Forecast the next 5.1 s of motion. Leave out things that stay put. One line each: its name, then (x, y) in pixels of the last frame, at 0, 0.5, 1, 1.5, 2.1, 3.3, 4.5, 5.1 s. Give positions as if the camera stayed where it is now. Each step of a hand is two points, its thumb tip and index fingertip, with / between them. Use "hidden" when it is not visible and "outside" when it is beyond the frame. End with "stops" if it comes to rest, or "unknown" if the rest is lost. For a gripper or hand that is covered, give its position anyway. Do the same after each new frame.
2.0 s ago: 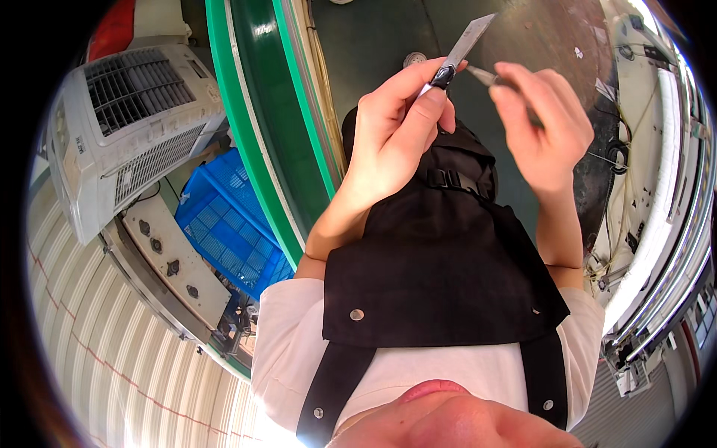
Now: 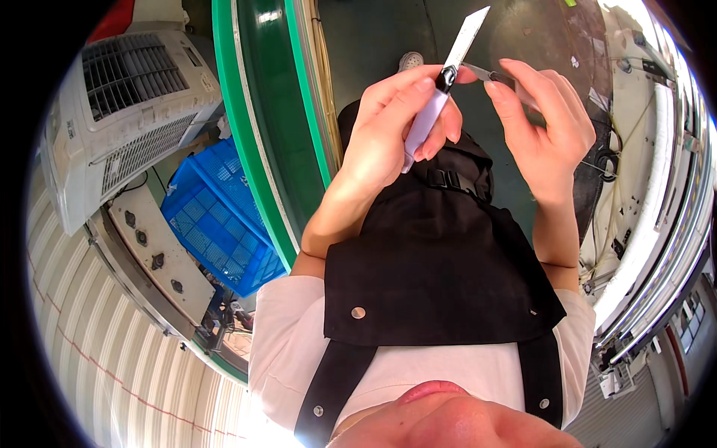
lavender utility knife: (446, 77) (428, 71) (421, 72) (421, 73) (417, 73) (426, 76) (433, 74) (433, 78)
dark-handled utility knife: (503, 81) (495, 81) (482, 74) (482, 67) (478, 88) (469, 95) stops
left hand: (422, 79)/(467, 76) (430, 83)/(435, 71) (422, 83)/(424, 66) (421, 82)/(421, 61) (420, 81)/(413, 62) (425, 84)/(422, 66) (424, 85)/(425, 66) (428, 84)/(429, 66)
right hand: (486, 82)/(509, 69) (473, 85)/(500, 69) (463, 79)/(479, 67) (469, 70)/(478, 57) (445, 80)/(451, 73) (444, 86)/(445, 67) (449, 86)/(449, 70) (452, 87)/(452, 72)

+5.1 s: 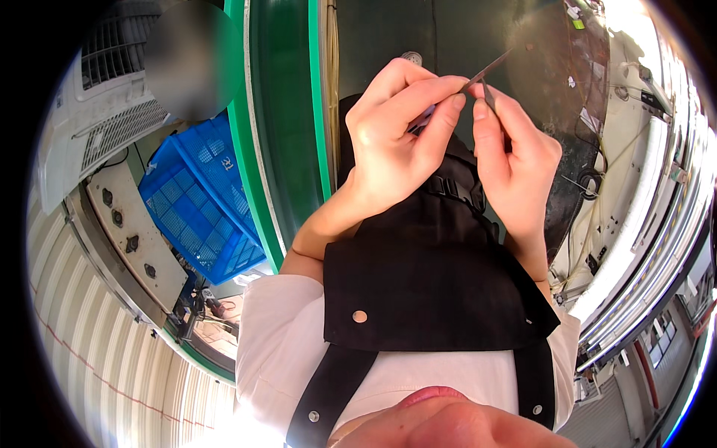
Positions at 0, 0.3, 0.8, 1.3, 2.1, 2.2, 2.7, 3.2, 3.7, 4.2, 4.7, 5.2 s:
dark-handled utility knife: (496, 116) (501, 111) (501, 112) (498, 115) (505, 115) (504, 115) (507, 112) (512, 115) (511, 119) (510, 116) (515, 112) (517, 112)
right hand: (477, 103)/(478, 87) (478, 101)/(479, 88) (479, 103)/(480, 90) (479, 108)/(478, 95) (485, 107)/(485, 94) (484, 106)/(484, 93) (485, 105)/(483, 91) (492, 108)/(492, 95) (489, 111)/(491, 98) (488, 108)/(489, 96) (493, 106)/(496, 91) (496, 105)/(494, 89)

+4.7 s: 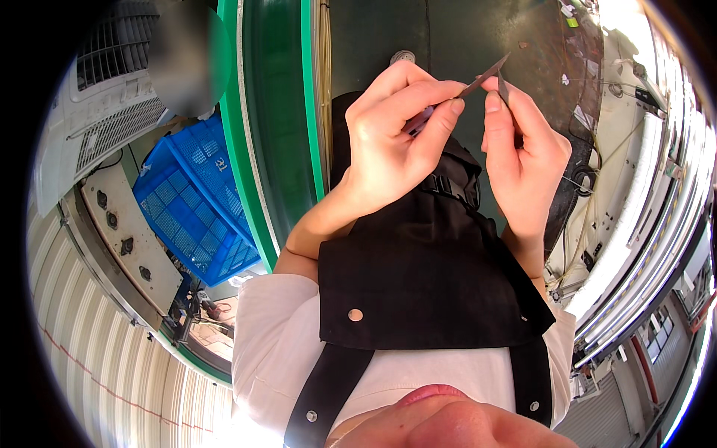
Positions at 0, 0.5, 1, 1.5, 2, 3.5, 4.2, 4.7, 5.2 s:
dark-handled utility knife: (509, 109) (511, 108) (507, 114) (511, 112) (511, 113) (517, 107) (517, 107) (516, 103) (450, 141)
right hand: (487, 103)/(489, 88) (489, 102)/(488, 86) (489, 103)/(489, 88) (493, 104)/(490, 91) (494, 104)/(492, 90) (499, 103)/(497, 92) (498, 103)/(494, 92) (501, 97)/(495, 83) (446, 138)/(435, 130)

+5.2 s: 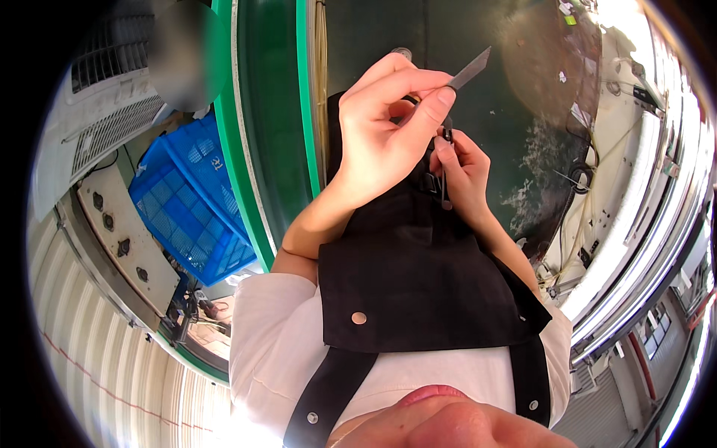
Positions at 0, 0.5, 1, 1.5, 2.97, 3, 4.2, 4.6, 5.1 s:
dark-handled utility knife: (447, 140) (484, 109) (483, 99) (511, 95) (497, 97) (491, 102) (521, 94) (508, 95) (516, 89)
left hand: (446, 96)/(451, 83) (443, 94)/(442, 89) (445, 97)/(442, 93) (443, 93)/(440, 91) (440, 96)/(437, 94) (441, 96)/(438, 94) (441, 94)/(439, 92) (444, 99)/(442, 96) (444, 102)/(442, 98)
right hand: (444, 137)/(432, 129) (475, 109)/(481, 83) (478, 99)/(483, 75) (517, 96)/(517, 69) (498, 101)/(498, 77) (497, 102)/(497, 77) (510, 99)/(511, 94) (500, 96)/(507, 97) (503, 90)/(511, 76)

